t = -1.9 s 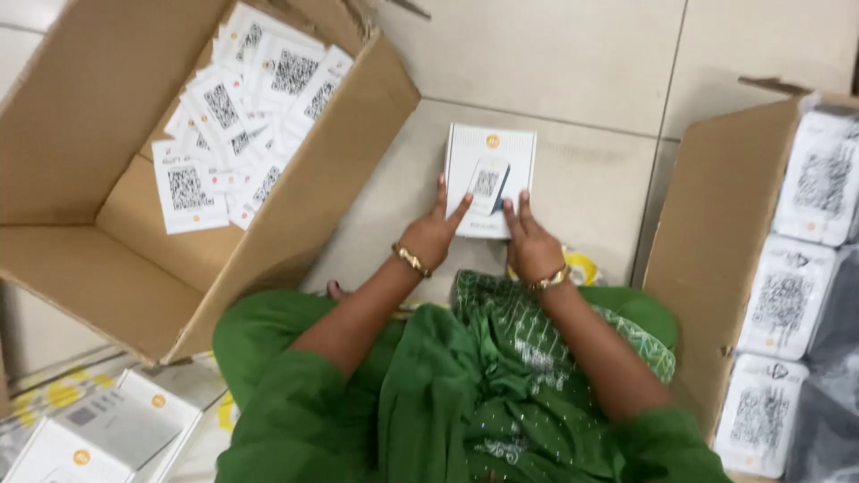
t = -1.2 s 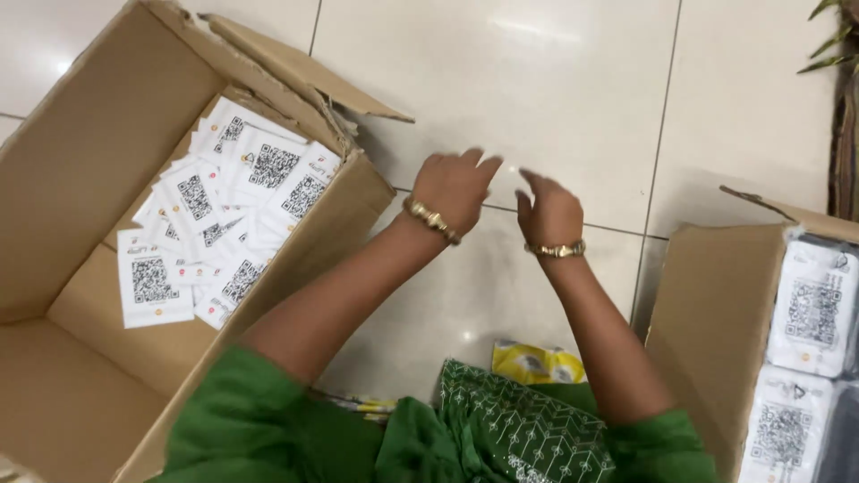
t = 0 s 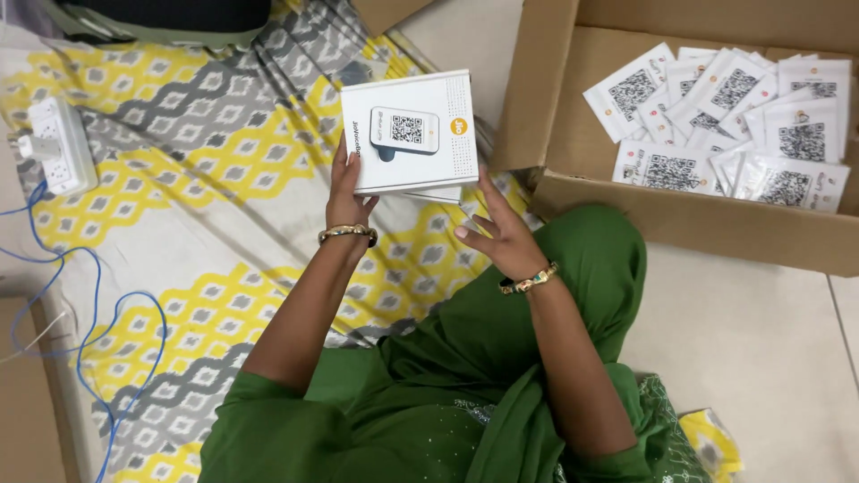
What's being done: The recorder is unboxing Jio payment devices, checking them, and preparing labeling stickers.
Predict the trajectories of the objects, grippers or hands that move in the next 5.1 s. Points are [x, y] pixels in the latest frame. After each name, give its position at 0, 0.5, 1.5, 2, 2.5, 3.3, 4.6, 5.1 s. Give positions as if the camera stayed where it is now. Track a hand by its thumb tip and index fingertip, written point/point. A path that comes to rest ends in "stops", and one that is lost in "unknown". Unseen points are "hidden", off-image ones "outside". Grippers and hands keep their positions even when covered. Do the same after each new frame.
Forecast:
white JioVoiceBox box: [409, 131] outside [809, 406] outside [790, 405] [788, 418] outside outside
left hand: [356, 154]/[347, 135] [839, 405]/[807, 341] [733, 430]/[725, 415] outside/[798, 461] [717, 427]/[732, 392] [697, 439]/[745, 384] outside outside
right hand: [458, 233]/[482, 169] outside [736, 450]/[818, 431] outside outside [742, 414]/[782, 418] outside outside

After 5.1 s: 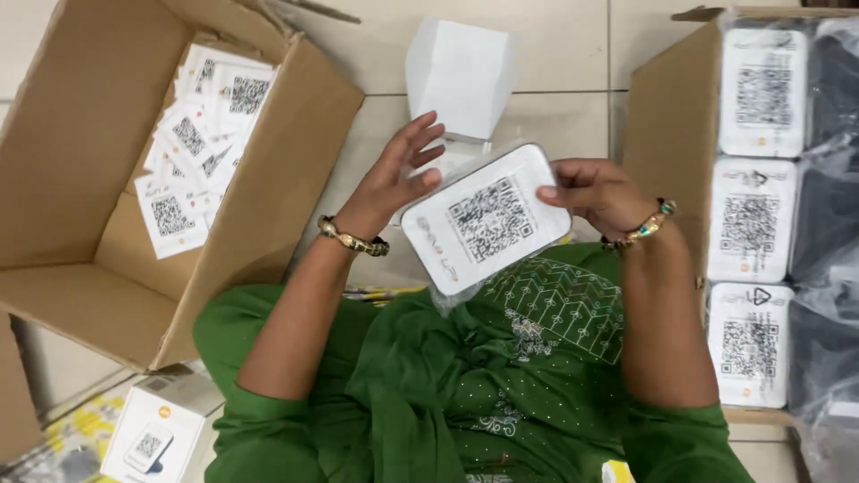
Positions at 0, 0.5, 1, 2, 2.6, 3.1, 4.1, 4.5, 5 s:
white JioVoiceBox box: [454, 141] [454, 141] [447, 167] [449, 179] [419, 178] [357, 165] [357, 165] [357, 165] [440, 177]
plastic-wrapped QR payment device: [486, 219] [429, 187] [442, 194] [445, 187] [419, 187] [365, 166] hidden hidden hidden
QR code sticker: [188, 134] [188, 134] [188, 134] [188, 134] [182, 142] [178, 146] [418, 163] [455, 191] [460, 190]
left hand: [431, 171]/[428, 115] [416, 168]/[423, 165] [430, 197]/[401, 169] [448, 252]/[422, 179] [415, 217]/[389, 157] [194, 171]/[150, 166] [395, 190]/[355, 136] [424, 214]/[430, 179] [459, 237]/[437, 177]
right hand: [547, 194]/[531, 181] [461, 178]/[467, 146] [457, 188]/[481, 159] [471, 202]/[490, 155] [465, 197]/[490, 140] [195, 139]/[171, 84] [469, 155]/[472, 149] [487, 198]/[494, 167] [535, 93]/[540, 106]

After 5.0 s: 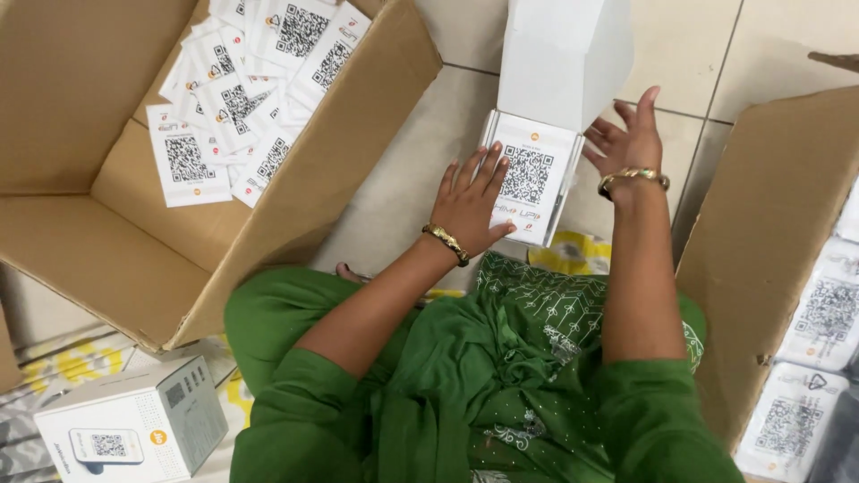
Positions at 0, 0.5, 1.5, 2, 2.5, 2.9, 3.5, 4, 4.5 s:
white JioVoiceBox box: [532, 168] [537, 171] [548, 185] [548, 191] [523, 190] [501, 191] [505, 198] [511, 197] [512, 197]
QR code sticker: [526, 177] [529, 179] [505, 218] [505, 218] [505, 218] [505, 218] hidden hidden hidden
left hand: [510, 227]/[503, 157] [516, 228]/[505, 158] [493, 195]/[504, 110] [475, 202]/[496, 124] [472, 196]/[485, 122] [472, 200]/[485, 122] [450, 174]/[490, 151] [468, 242]/[460, 157] [469, 252]/[446, 238]
right hand: [643, 85]/[631, 98] [632, 162]/[658, 110] [573, 218]/[600, 147] [571, 223]/[601, 147] [562, 221]/[591, 154] [561, 217]/[595, 155] [571, 222]/[578, 171] [554, 227]/[565, 188] [524, 267]/[531, 239]

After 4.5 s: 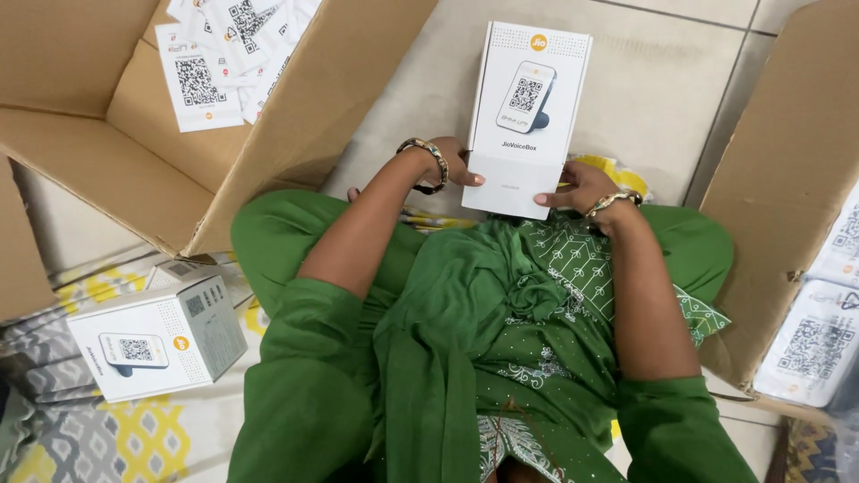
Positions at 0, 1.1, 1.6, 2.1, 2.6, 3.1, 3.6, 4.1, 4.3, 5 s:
white JioVoiceBox box: [526, 114] [536, 85] outside hidden hidden hidden hidden hidden hidden hidden
white JioVoiceBox box: [154, 339] [154, 339] [154, 339] [154, 339] [212, 315] [121, 372] [565, 20] [588, 136] [576, 138] [567, 95]
left hand: [481, 186]/[457, 175] [469, 132]/[494, 95] outside [330, 147]/[314, 105] [185, 360]/[154, 382] [128, 415]/[99, 394] [518, 43]/[466, 11] [559, 127]/[563, 82] [552, 125]/[557, 76] [514, 91]/[482, 34]
right hand: [537, 200]/[545, 174] [553, 161]/[542, 117] outside [505, 100]/[504, 75] [228, 316]/[205, 270] [237, 356]/[185, 284] [606, 96]/[612, 73] [621, 123]/[618, 91] [606, 133]/[598, 106] [592, 153]/[596, 154]

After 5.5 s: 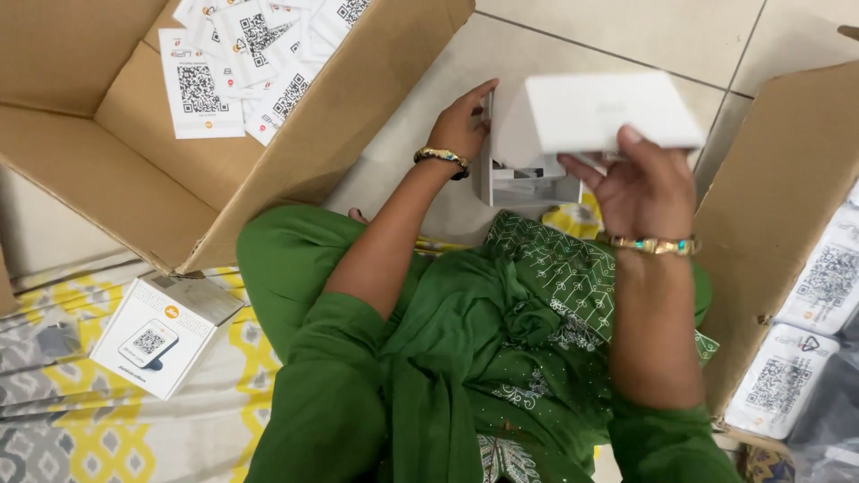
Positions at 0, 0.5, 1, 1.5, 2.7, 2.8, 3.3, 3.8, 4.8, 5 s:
white JioVoiceBox box: [550, 145] [534, 139] [527, 150] [524, 158] [513, 116] stops
plastic-wrapped QR payment device: hidden hidden hidden hidden outside outside outside outside [537, 191] [546, 180]
left hand: [489, 123]/[495, 79] [491, 129]/[500, 93] [501, 173]/[503, 89] [491, 180]/[507, 97] outside [854, 382]/outside [779, 379]/outside [836, 332]/[851, 314] [508, 104]/[477, 67] [506, 85]/[529, 83]
right hand: [627, 131]/[630, 99] [535, 169]/[541, 115] [529, 187]/[574, 94] [534, 190]/[563, 103] outside/[843, 450] [852, 458]/[829, 436] outside outside [568, 151]/[561, 150] [581, 127]/[562, 130]

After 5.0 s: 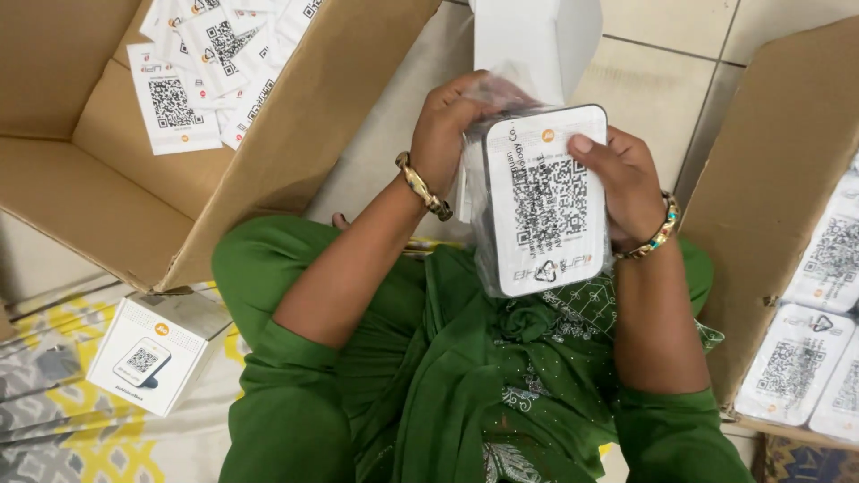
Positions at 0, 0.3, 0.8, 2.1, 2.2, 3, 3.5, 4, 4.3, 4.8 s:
white JioVoiceBox box: [517, 94] [517, 94] [517, 94] [529, 135] [526, 128] [522, 121] [522, 121] [522, 121] [522, 121] [526, 134]
plastic-wrapped QR payment device: [544, 201] [540, 211] [554, 155] [523, 144] [524, 137] [533, 124] [533, 124] hidden hidden hidden
QR code sticker: [224, 43] [224, 43] [224, 43] [224, 43] [221, 41] [200, 29] [276, 64] [524, 142] stops
left hand: [493, 107]/[518, 101] [489, 116]/[487, 97] [521, 150]/[522, 109] [501, 205]/[483, 107] [500, 202]/[478, 105] [216, 62]/[150, 45] [193, 23]/outside [501, 177]/[489, 122] [510, 184]/[519, 128] [521, 192]/[523, 130]
right hand: [578, 142]/[558, 144] [571, 156]/[557, 154] [609, 104]/[585, 98] [523, 203]/[572, 92] [525, 202]/[571, 90] [192, 54]/[201, 33] [325, 71]/outside [561, 158]/[573, 139] [547, 153]/[553, 129] outside/[589, 3]

